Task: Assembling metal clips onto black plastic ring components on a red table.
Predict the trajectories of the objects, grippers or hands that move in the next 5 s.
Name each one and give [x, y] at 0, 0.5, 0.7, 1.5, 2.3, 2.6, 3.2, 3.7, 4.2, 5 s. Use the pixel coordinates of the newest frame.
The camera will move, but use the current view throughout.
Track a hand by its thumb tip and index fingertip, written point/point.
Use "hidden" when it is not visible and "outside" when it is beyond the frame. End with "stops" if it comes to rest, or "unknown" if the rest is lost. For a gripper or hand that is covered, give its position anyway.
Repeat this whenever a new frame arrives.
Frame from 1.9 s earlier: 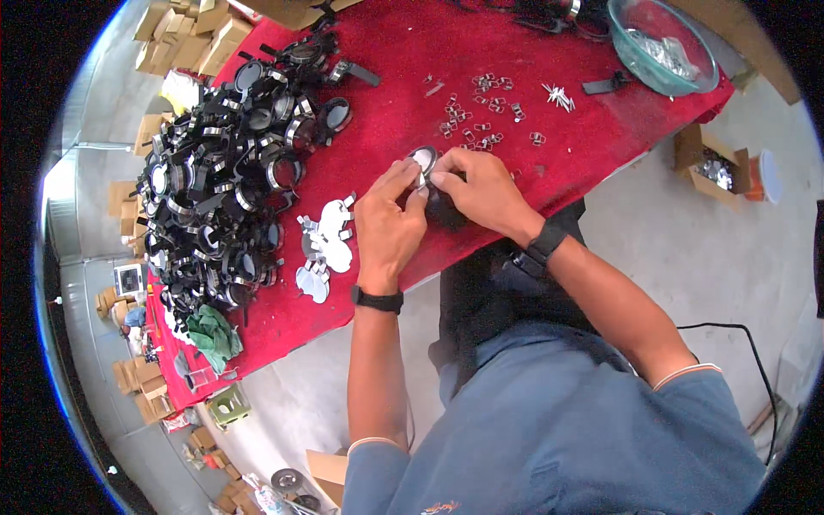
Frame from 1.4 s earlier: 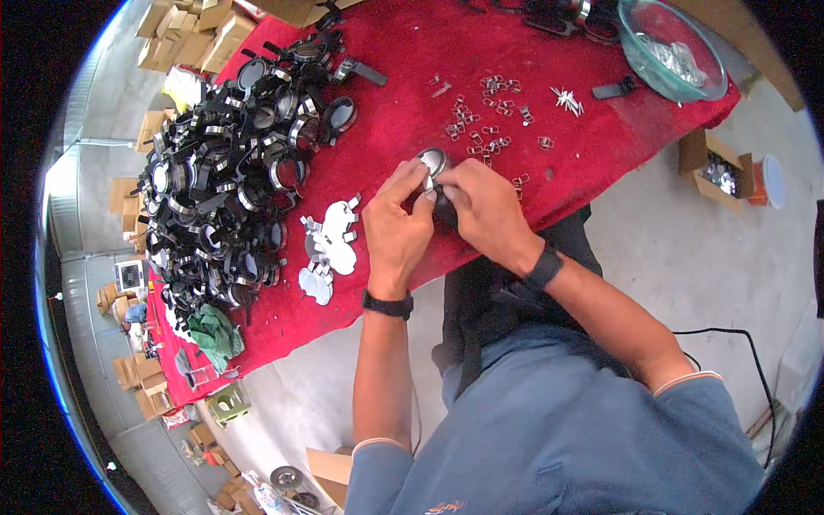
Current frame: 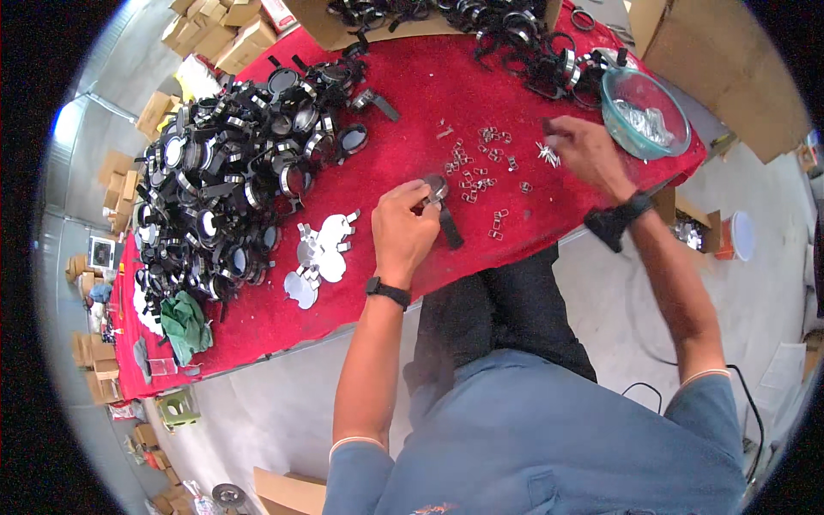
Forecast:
black handled ring with metal band and lid: [434, 189] [437, 189] [439, 190] [428, 191] [211, 117] hidden hidden hidden hidden hidden
flat dark bent strip tool: [550, 126] [450, 183] [449, 179] hidden [578, 119] stops
black handled ring with metal band: hidden hidden hidden hidden hidden hidden [477, 48] [420, 135] [433, 190] [423, 187]
left hand: [432, 202]/[423, 186] [454, 217]/[435, 184] [448, 210]/[439, 185] [444, 233]/[424, 173] [234, 114]/[208, 95] [374, 89]/[366, 65] [465, 71]/[469, 64] [404, 138]/[402, 144] [426, 221]/[442, 231] [347, 266]/[326, 257]
right hand: [547, 141]/[550, 125] [452, 196]/[458, 186] [447, 202]/[459, 192] [572, 140]/[563, 120] [578, 162]/[577, 150] [579, 165]/[578, 151] [574, 168]/[574, 157] [572, 155]/[573, 145] [425, 209]/[443, 212] [432, 223]/[445, 200]

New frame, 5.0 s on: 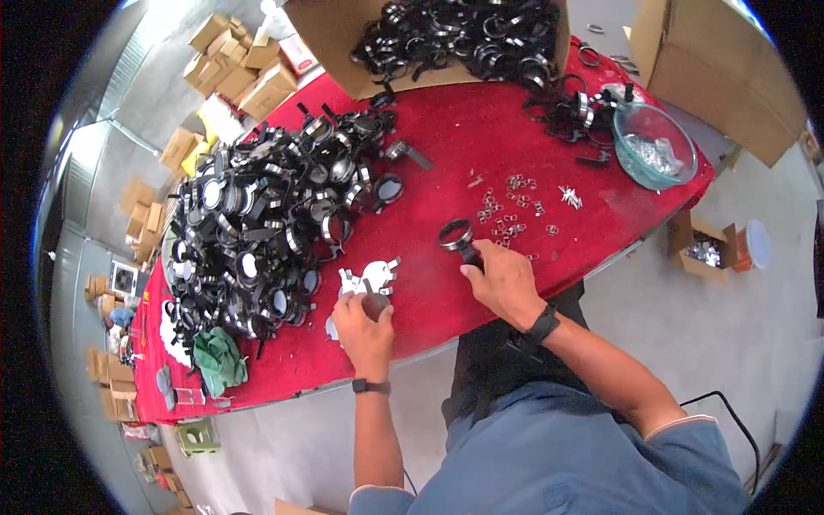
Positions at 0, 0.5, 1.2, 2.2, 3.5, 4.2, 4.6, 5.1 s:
round metal lid with tab: [373, 305] [433, 295] [474, 211] [464, 235] [453, 245] [454, 242] stops
small wire spring clip: hidden hidden hidden hidden hidden [470, 185] [461, 250] [454, 255]
left hand: [385, 311]/[365, 303] [436, 294]/[435, 279] [447, 252]/[436, 226] [467, 248]/[452, 229] [467, 285]/[453, 253] [469, 278]/[453, 248] [463, 272]/[450, 242] [453, 259]/[454, 240]
right hand: [466, 269]/[476, 247] [456, 291]/[447, 283] [498, 216]/[496, 208] [481, 236]/[481, 233] [459, 225]/[471, 228] [472, 182]/[472, 180] [480, 250]/[468, 247] [472, 257]/[456, 248]

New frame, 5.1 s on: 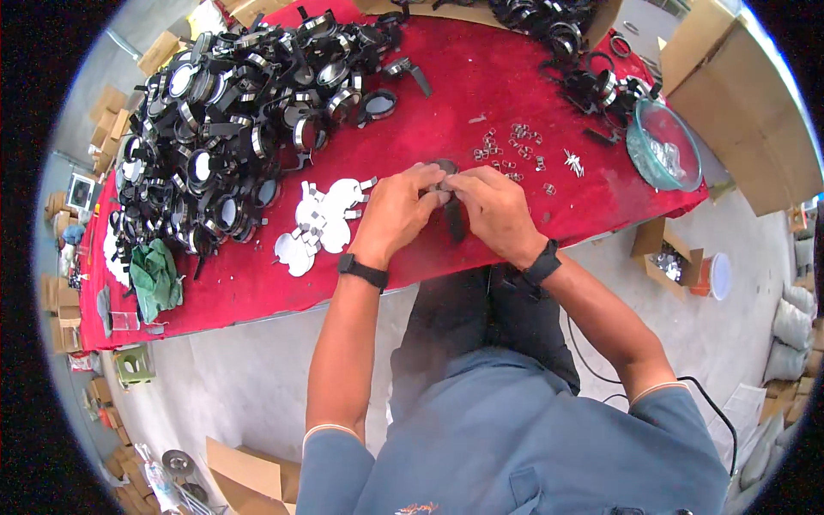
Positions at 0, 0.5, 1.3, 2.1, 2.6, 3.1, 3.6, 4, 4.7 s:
small silver pin: hidden hidden hidden [556, 142] [470, 178] [444, 192] stops
right hand: [464, 194]/[449, 179] [462, 190]/[454, 177] [590, 167]/[588, 162] [552, 147]/[553, 138] [475, 176]/[470, 177] [448, 188]/[446, 194] [447, 187]/[446, 191] [446, 187]/[446, 190] [455, 204]/[449, 190]

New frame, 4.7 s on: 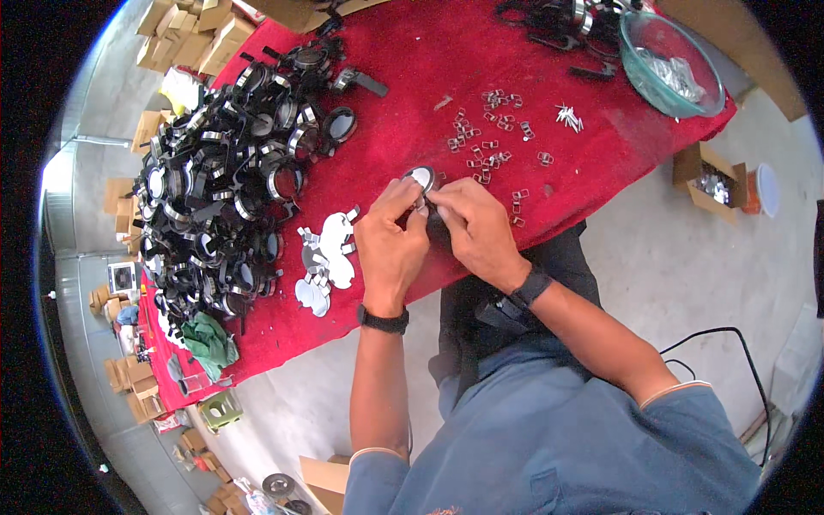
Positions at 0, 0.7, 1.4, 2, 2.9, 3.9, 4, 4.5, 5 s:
flat dark bent strip tool: [592, 72] [592, 72] [478, 129] [437, 173] [451, 197] [596, 77] stops
black handled ring with metal band: [420, 183] [417, 182] [425, 182] [432, 178] [431, 179] [173, 137] [177, 127] hidden hidden
round metal lid with tab: [418, 179] [414, 177] [423, 176] [427, 170] [425, 173] [173, 135] [177, 125] hidden hidden
left hand: [418, 209]/[416, 183] [417, 206]/[410, 180] [448, 216]/[420, 174] [448, 203]/[431, 172] [456, 211]/[427, 173] [191, 126]/[160, 125] [188, 121]/[156, 124] [505, 37]/[491, 5] [510, 40]/[508, 26]
right hand: [445, 207]/[434, 194] [501, 148]/[486, 125] [493, 131]/[496, 123] [444, 193]/[460, 180] [467, 197]/[476, 189] [602, 114]/[599, 106] stops

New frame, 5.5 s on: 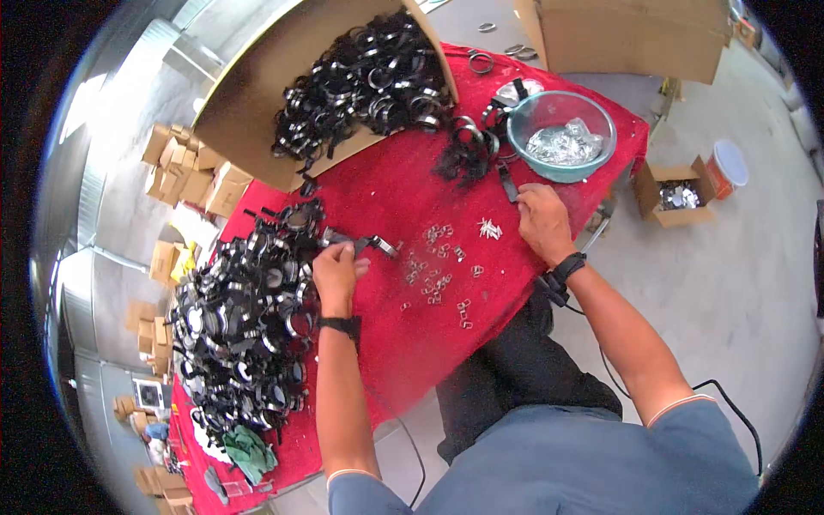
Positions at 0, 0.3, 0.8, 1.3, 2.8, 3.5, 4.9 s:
black handled ring with metal band: [382, 246] [381, 292] [403, 315] [404, 306] stops
round metal lid with tab: hidden hidden hidden [359, 381] [378, 324] [400, 282] [399, 302]
left hand: [351, 244]/[354, 246] [374, 315]/[384, 327] [397, 363]/[394, 357] [353, 371]/[334, 352] [374, 332]/[378, 337] [388, 320]/[369, 311] [402, 320]/[399, 304]
right hand: [523, 202]/[521, 198] [498, 219]/[498, 211] [416, 336]/[424, 322] [417, 331]/[424, 315] [406, 346]/[395, 331] [420, 286]/[416, 278] [402, 307]/[416, 307]

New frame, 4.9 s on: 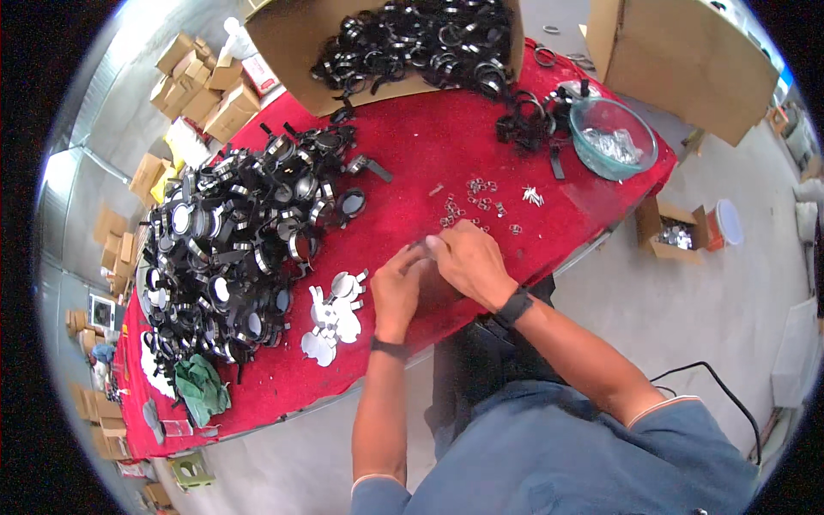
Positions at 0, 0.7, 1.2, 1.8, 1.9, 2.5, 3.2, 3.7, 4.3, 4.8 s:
small wire spring clip: hidden hidden [500, 261] [440, 258] [433, 258] [426, 261] hidden hidden hidden hidden
small silver pin: hidden hidden hidden hidden hidden hidden hidden hidden [540, 201] [458, 245]
left hand: [420, 265]/[419, 249] [431, 286]/[415, 258] [435, 287]/[419, 257] [428, 277]/[420, 248] [425, 274]/[419, 248] [423, 263]/[421, 248] [414, 268]/[412, 251] [416, 266]/[415, 249] stops
right hand: [430, 249]/[441, 253] [446, 257]/[449, 255] [506, 258]/[508, 254] [453, 254]/[448, 250] [445, 258]/[440, 254] [440, 263]/[431, 262] [477, 239]/[476, 229] [549, 199]/[548, 198] [542, 200]/[549, 204] [460, 242]/[464, 240]

